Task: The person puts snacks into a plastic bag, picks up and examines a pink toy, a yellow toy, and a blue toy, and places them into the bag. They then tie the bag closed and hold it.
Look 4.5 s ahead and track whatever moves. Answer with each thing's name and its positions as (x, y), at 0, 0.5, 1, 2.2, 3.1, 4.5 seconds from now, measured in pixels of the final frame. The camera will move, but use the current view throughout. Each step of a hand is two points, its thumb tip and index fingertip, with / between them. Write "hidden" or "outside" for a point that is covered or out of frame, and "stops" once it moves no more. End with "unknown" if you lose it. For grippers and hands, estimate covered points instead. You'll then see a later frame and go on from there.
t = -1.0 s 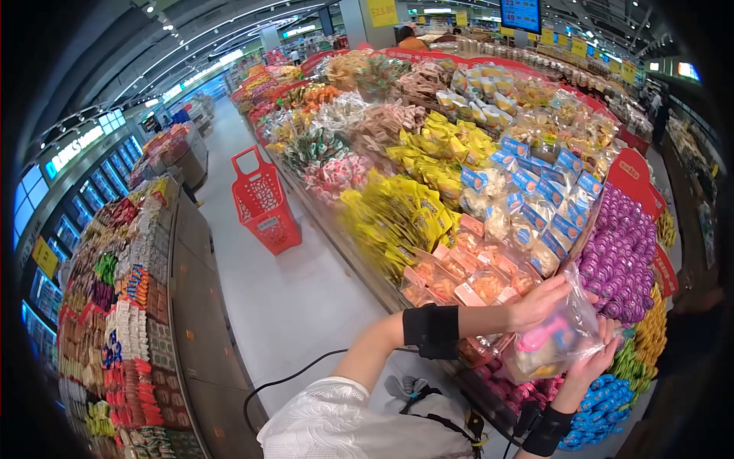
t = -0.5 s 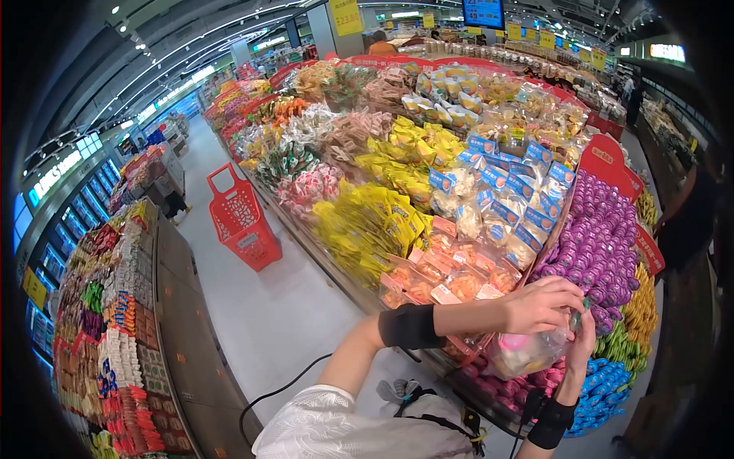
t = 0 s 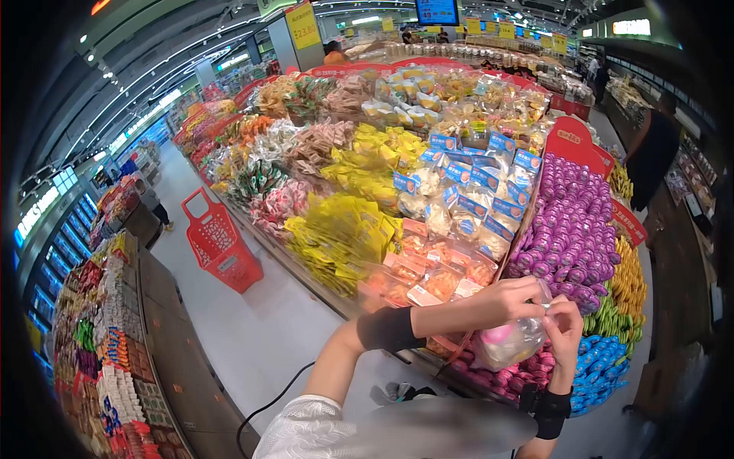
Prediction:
clear plastic bag of colorful snacks: (512, 339) (515, 329) (510, 335) (519, 336) (519, 330) (508, 323)
left hand: (528, 316)/(544, 314) (536, 302)/(543, 296) (533, 312)/(529, 307) (534, 317)/(537, 314) (513, 286)/(517, 284) outside
right hand: (544, 321)/(549, 311) (544, 308)/(557, 281) (536, 323)/(542, 308) (540, 330)/(547, 329) (543, 349)/(549, 348) (531, 335)/(542, 317)

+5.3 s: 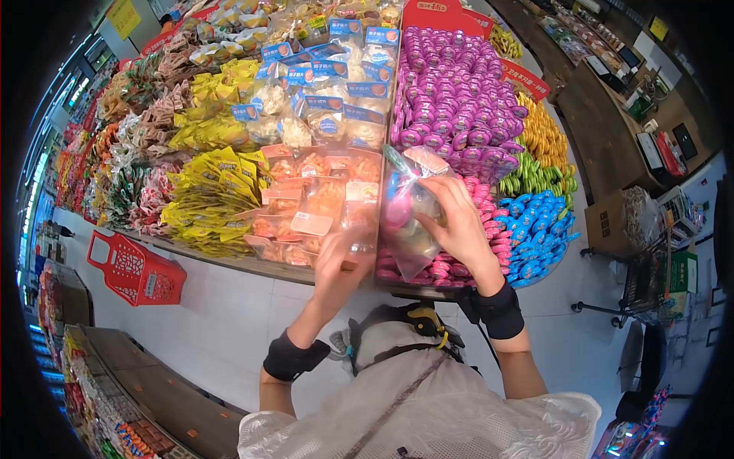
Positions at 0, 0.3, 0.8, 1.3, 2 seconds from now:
clear plastic bag of colorful snacks: (413, 210) (414, 208) (415, 203) (417, 208) (504, 227)
left hand: (367, 256)/(362, 232) (379, 261)/(370, 236) (377, 256)/(372, 236) (378, 259)/(374, 236) (414, 282)/(418, 262)
right hand: (426, 215)/(427, 183) (439, 202)/(445, 174) (420, 199)/(427, 167) (428, 196)/(433, 182) (521, 232)/(537, 221)

